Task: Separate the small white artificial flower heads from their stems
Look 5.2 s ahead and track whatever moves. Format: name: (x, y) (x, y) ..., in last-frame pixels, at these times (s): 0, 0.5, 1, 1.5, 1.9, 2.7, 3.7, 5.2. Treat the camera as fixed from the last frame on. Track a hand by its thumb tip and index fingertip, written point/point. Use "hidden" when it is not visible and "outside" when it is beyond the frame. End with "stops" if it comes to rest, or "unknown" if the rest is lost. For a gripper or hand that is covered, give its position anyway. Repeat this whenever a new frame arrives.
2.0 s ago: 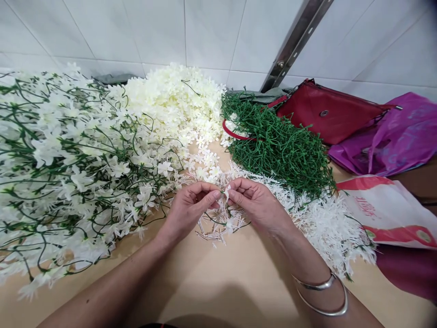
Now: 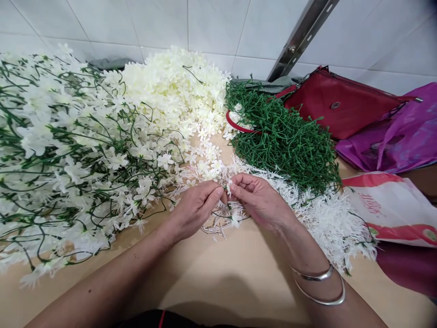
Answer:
small white flower head: hidden hidden hidden hidden hidden (214, 173) (221, 188) (233, 182)
left hand: (222, 189)/(225, 205) (221, 192)/(221, 209) (219, 183)/(220, 206) (156, 179)/(145, 133) (225, 220)/(244, 215) (214, 189)/(209, 174) (217, 191)/(218, 194) (217, 185)/(211, 183)
right hand: (226, 188)/(230, 190) (223, 188)/(225, 191) (238, 181)/(230, 176) (244, 160)/(241, 163) (233, 144)/(225, 148) (223, 163)/(218, 160) (222, 186)/(222, 195) (237, 179)/(236, 174)

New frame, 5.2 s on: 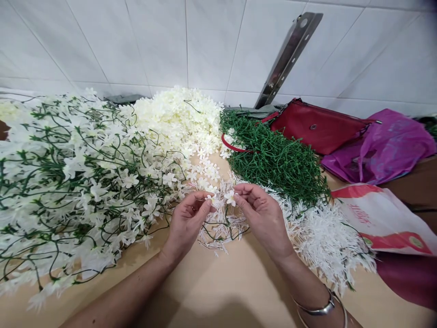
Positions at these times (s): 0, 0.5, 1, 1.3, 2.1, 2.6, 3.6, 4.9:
small white flower head: (230, 197) (219, 204) (206, 187) (208, 192) (211, 198) (211, 199) (213, 202) (211, 198)
left hand: (216, 200)/(211, 198) (212, 207)/(217, 199) (201, 192)/(195, 182) (209, 197)/(204, 190) (216, 202)/(211, 199) (215, 201)/(212, 206) (214, 200)/(209, 218) (212, 201)/(209, 208)
right hand: (234, 194)/(233, 189) (224, 200)/(225, 199) (221, 184)/(221, 178) (214, 194)/(212, 189) (215, 201)/(212, 196) (214, 200)/(208, 202) (215, 193)/(218, 206) (212, 201)/(208, 197)

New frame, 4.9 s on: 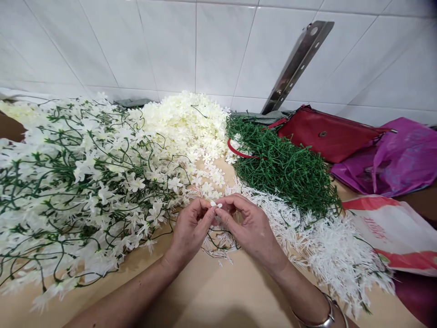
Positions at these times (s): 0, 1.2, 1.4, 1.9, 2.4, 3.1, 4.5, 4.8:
small white flower head: (216, 205) (209, 205) (209, 204) (210, 208) (212, 204) (209, 199) (224, 207) (223, 208)
left hand: (218, 207)/(213, 214) (220, 205)/(211, 207) (218, 203)/(211, 202) (219, 204)/(212, 201) (220, 205)/(216, 202) (216, 204)/(210, 192) (218, 218)/(227, 199) (221, 214)/(224, 199)
right hand: (217, 208)/(213, 204) (232, 195)/(231, 174) (241, 191)/(235, 188) (239, 202)/(234, 207) (237, 194)/(234, 196) (217, 206)/(218, 203) (223, 208)/(233, 200) (222, 209)/(232, 201)

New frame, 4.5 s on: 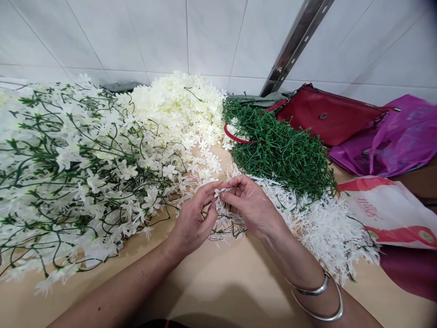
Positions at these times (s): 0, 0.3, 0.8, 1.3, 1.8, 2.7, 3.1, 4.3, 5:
small white flower head: (220, 192) (219, 194) (217, 190) (212, 189) (213, 190) (214, 185) stops
left hand: (214, 203)/(223, 185) (217, 199)/(220, 184) (215, 195)/(217, 182) (213, 192)/(214, 179) (213, 194)/(217, 179) (216, 191)/(212, 190) (213, 187)/(207, 184) (218, 191)/(211, 184) (213, 186)/(212, 187)
right hand: (219, 193)/(230, 185) (218, 194)/(229, 187) (217, 188)/(229, 186) (219, 189)/(212, 193) (218, 188)/(215, 192) (220, 187)/(218, 193) (222, 185)/(221, 190) (220, 184)/(220, 187) (216, 187)/(214, 191)

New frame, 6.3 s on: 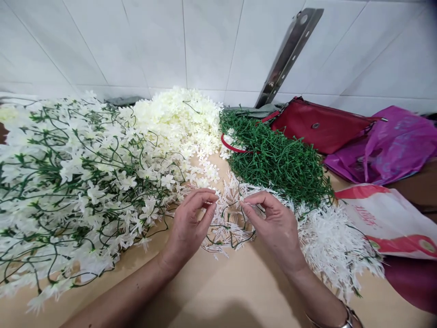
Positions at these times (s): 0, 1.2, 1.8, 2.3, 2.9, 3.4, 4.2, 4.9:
small white flower head: (242, 202) (269, 188) (269, 194) (253, 201) (231, 222) (223, 229) (216, 242) (217, 249)
thin green plastic stem: hidden hidden hidden (219, 194) (216, 252) (196, 269) (198, 274) (191, 283)
left hand: (213, 204)/(220, 203) (242, 179)/(239, 181) (235, 206)/(238, 204) (228, 207)/(213, 206) (223, 256)/(219, 233) (209, 233)/(211, 247) (212, 245)/(219, 260) (214, 252)/(214, 270)
right hand: (243, 203)/(244, 206) (269, 192)/(271, 194) (271, 196)/(272, 198) (251, 205)/(253, 205) (232, 224)/(238, 222) (221, 232)/(226, 229) (214, 239)/(215, 245) (213, 249)/(218, 256)

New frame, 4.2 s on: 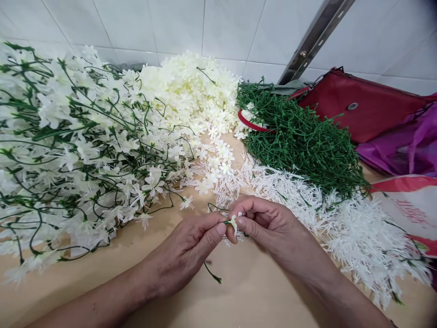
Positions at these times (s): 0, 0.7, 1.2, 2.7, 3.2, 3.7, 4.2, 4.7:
small white flower head: (234, 222) (235, 231) (231, 226) (208, 191) (189, 180) (195, 162) (219, 169) hidden
thin green plastic stem: (208, 258) (199, 268) (198, 270) (218, 214) (198, 218) (189, 228) (221, 209) hidden
left hand: (227, 226)/(234, 245) (230, 234)/(227, 256) (229, 232)/(227, 254) (213, 206)/(214, 217) (203, 199)/(207, 193) (206, 170)/(214, 185) (235, 187)/(219, 203) (225, 168)/(227, 170)
right hand: (233, 217)/(233, 225) (233, 228)/(236, 239) (228, 224)/(235, 231) (256, 190)/(254, 189) (263, 184)/(254, 179) (261, 189)/(254, 196) (260, 187)/(254, 191) (264, 187)/(258, 193)

